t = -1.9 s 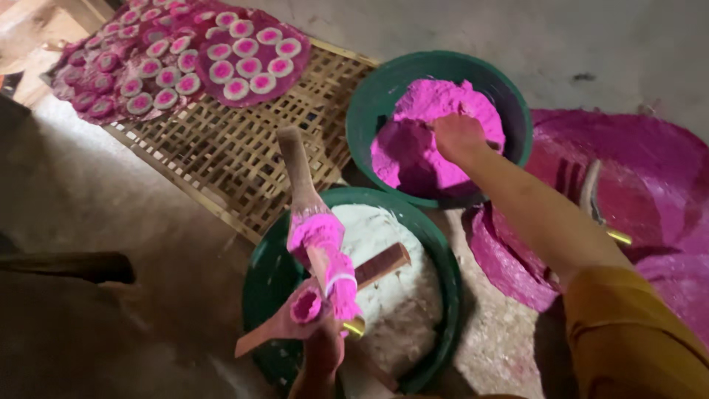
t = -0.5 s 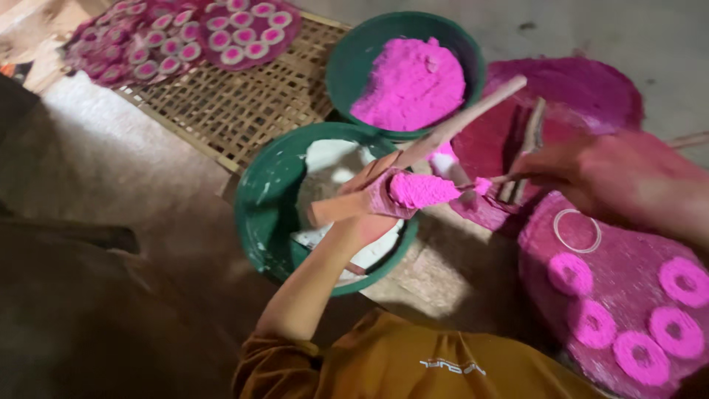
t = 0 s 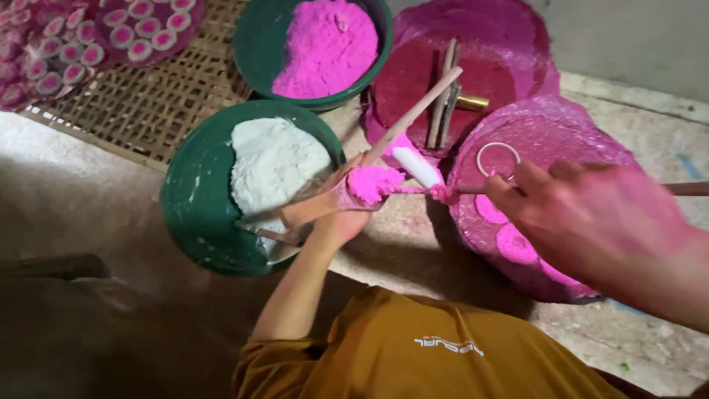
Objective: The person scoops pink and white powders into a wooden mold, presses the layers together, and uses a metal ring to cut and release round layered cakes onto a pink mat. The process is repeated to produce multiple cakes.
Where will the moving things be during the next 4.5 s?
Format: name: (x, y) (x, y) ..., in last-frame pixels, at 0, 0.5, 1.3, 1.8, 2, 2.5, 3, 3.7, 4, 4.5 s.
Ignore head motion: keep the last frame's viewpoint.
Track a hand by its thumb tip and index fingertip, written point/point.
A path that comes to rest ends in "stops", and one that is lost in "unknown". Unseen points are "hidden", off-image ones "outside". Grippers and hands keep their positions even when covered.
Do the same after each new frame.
wooden dough press with brass nozzle: (371, 177) (384, 182) (356, 143) (360, 130) (340, 121) (305, 125) (490, 223) (586, 242) (682, 266) (663, 236)
wooden-handled spatula with pink dough: (498, 190) (508, 203) (414, 197) (419, 183) (430, 172) (384, 74) (330, 80) stops
thin white ring: (498, 161) (498, 161) (498, 161) (498, 161) (498, 161) (498, 161) (498, 161) (498, 161) (498, 161) (490, 191)
round pink mesh mat: (543, 197) (543, 197) (543, 197) (543, 197) (543, 197) (543, 197) (543, 197) (543, 197) (560, 211) (531, 203)
left hand: (388, 192)/(389, 170) (396, 189)/(385, 153) (368, 145)/(354, 119) (366, 129)/(346, 98) (360, 142)/(325, 110) (324, 162)/(326, 152) (440, 242)/(454, 221) (532, 253)/(572, 221) (487, 172)/(483, 156) (476, 212)/(471, 180)
right hand: (526, 225)/(478, 186) (545, 225)/(503, 191) (420, 209)/(405, 180) (427, 198)/(421, 171) (428, 188)/(418, 165) (386, 75)/(384, 78) (571, 218)/(612, 160) (599, 329)/(568, 284) (642, 335)/(631, 283) (633, 300)/(615, 257)

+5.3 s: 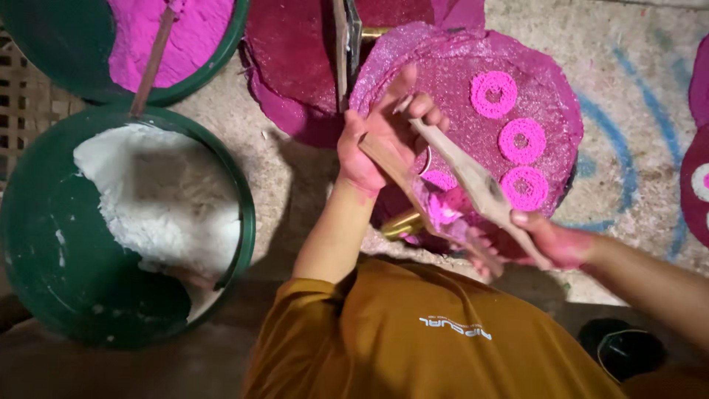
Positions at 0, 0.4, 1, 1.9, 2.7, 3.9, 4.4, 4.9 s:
wooden dough press with brass nozzle: (460, 199) (424, 129) (418, 118) (586, 145) outside (545, 148) (539, 132) (604, 152)
thin white ring: (430, 164) (430, 164) (430, 164) (408, 156) (534, 170) (627, 186) stops
left hand: (353, 111)/(409, 78) (317, 69)/(333, 66) (323, 64)/(339, 61) (410, 174)/(410, 101) (489, 182)/(525, 115) (443, 64)/(471, 86) (450, 40)/(472, 65) (515, 108)/(530, 90)
right hand: (511, 208)/(470, 235) (475, 140)/(474, 187) (457, 136)/(474, 166) (645, 192)/(576, 195) outside/(650, 268) (582, 164)/(582, 203) (572, 154)/(563, 155) (658, 183)/(632, 204)

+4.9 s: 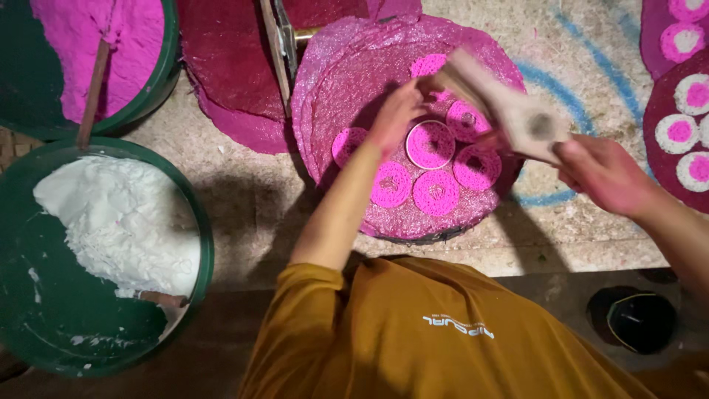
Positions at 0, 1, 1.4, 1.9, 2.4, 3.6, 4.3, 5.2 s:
wooden dough press with brass nozzle: (515, 122) (507, 192) outside outside (34, 260) (195, 232) (171, 186) (210, 223)
wooden-handled spatula with pink dough: (99, 75) (99, 75) (99, 75) (99, 75) (114, 87) (338, 172) (330, 141) (375, 165)
left hand: (422, 96)/(435, 77) (441, 218)/(437, 143) outside/(356, 384) outside (83, 287)/(90, 269) (200, 256)/(190, 233) (202, 208)/(145, 176) (225, 227)/(230, 207)
right hand: (564, 142)/(555, 166) (536, 261)/(540, 241) outside/(400, 387) outside/(246, 365) outside (244, 289)/(201, 271) (296, 226)/(278, 198) (304, 263)/(269, 235)

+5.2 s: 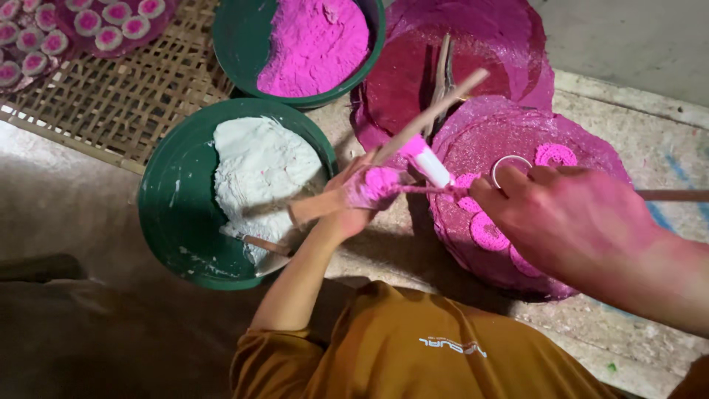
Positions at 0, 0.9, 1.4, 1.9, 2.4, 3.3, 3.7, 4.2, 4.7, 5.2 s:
wooden dough press with brass nozzle: (382, 175) (369, 124) (292, 116) (391, 160) (504, 286) (681, 270) (657, 257) (618, 222) (563, 232) (553, 192)
wooden-handled spatula with pink dough: (510, 193) (433, 196) (411, 185) (329, 77) stops
thin white ring: (513, 174) (513, 174) (513, 174) (513, 174) (513, 174) (513, 174) (513, 174) (497, 205) stops
round pink mesh mat: (530, 197) (530, 197) (530, 197) (530, 197) (530, 197) (521, 200) (503, 204) (509, 198) stops
left hand: (393, 183)/(402, 170) (377, 142)/(364, 110) (303, 122)/(284, 99) (377, 216)/(396, 200) (471, 283)/(483, 264) (453, 151)/(449, 145) (434, 215)/(421, 197) (482, 222)/(491, 209) (514, 163)/(534, 151) (486, 136)/(500, 123)
right hand: (510, 206)/(478, 181) (439, 206)/(429, 176) (420, 195)/(405, 175) (457, 92)/(407, 41) (548, 335)/(574, 313) (644, 337)/(617, 289) (625, 317)/(609, 274) (626, 292)/(581, 256) (608, 268)/(550, 275) (602, 212)/(569, 247)

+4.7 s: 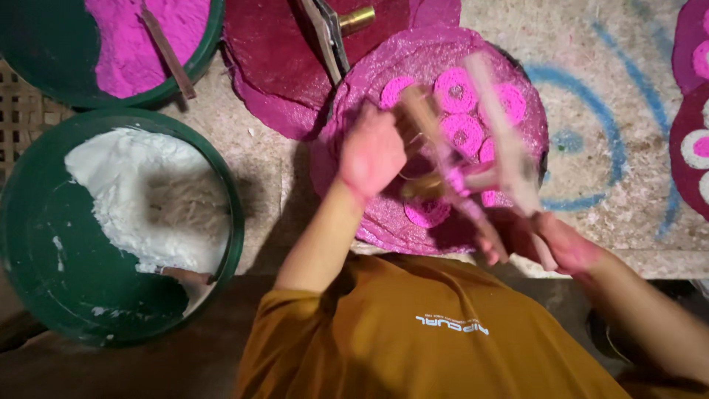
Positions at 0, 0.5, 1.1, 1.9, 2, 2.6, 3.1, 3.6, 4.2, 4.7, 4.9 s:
wooden dough press with brass nozzle: (482, 177) (459, 140) (434, 136) (451, 134) (479, 134) (611, 158) (610, 162) (561, 159) (545, 164) (427, 185) (406, 174)
thin white ring: (417, 157) (417, 157) (417, 157) (417, 157) (417, 157) (417, 156) (364, 166) (368, 176) (379, 192) (377, 199) (377, 199)
left hand: (402, 125)/(427, 97) (365, 96)/(377, 74) (341, 90)/(357, 83) (365, 83)/(387, 72) (393, 82)/(417, 65) (412, 189)/(421, 119) (364, 196)/(361, 127) (368, 206)/(365, 136) (379, 220)/(372, 153) (298, 123)/(343, 117) (274, 127)/(309, 138)
right hand: (529, 213)/(479, 223) (514, 151)/(493, 186) (472, 149)/(477, 191) (495, 153)/(499, 191) (533, 155)/(519, 185) (670, 206)/(568, 198) (665, 209)/(568, 203) (621, 207)/(532, 187) (604, 207)/(519, 190) (473, 188)/(464, 225) (446, 179)/(462, 212)

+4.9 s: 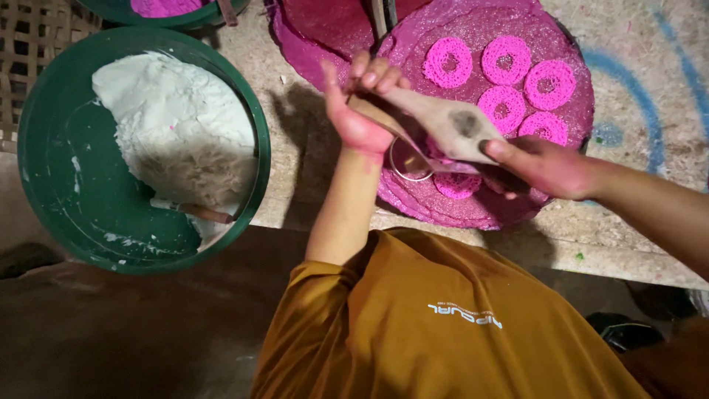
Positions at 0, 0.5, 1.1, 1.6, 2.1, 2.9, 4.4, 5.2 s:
wooden dough press with brass nozzle: (452, 133) (449, 128) (439, 143) (596, 144) (637, 167) (402, 295) outside outside
wooden-handled spatula with pink dough: (227, 11) (227, 11) (227, 11) (227, 11) (227, 11) (227, 11) outside outside
thin white ring: (413, 157) (413, 157) (413, 157) (412, 157) (415, 92) (397, 98) stops
left hand: (322, 62)/(358, 79) (339, 65)/(364, 84) (334, 74)/(364, 91) (413, 190)/(408, 115) (413, 126)/(415, 39) (455, 319)/(459, 298) outside outside
right hand: (492, 144)/(497, 184) (481, 145)/(494, 167) (477, 157)/(485, 180) (649, 178)/(570, 190) (675, 209)/(583, 213) (481, 303)/(491, 253) outside outside

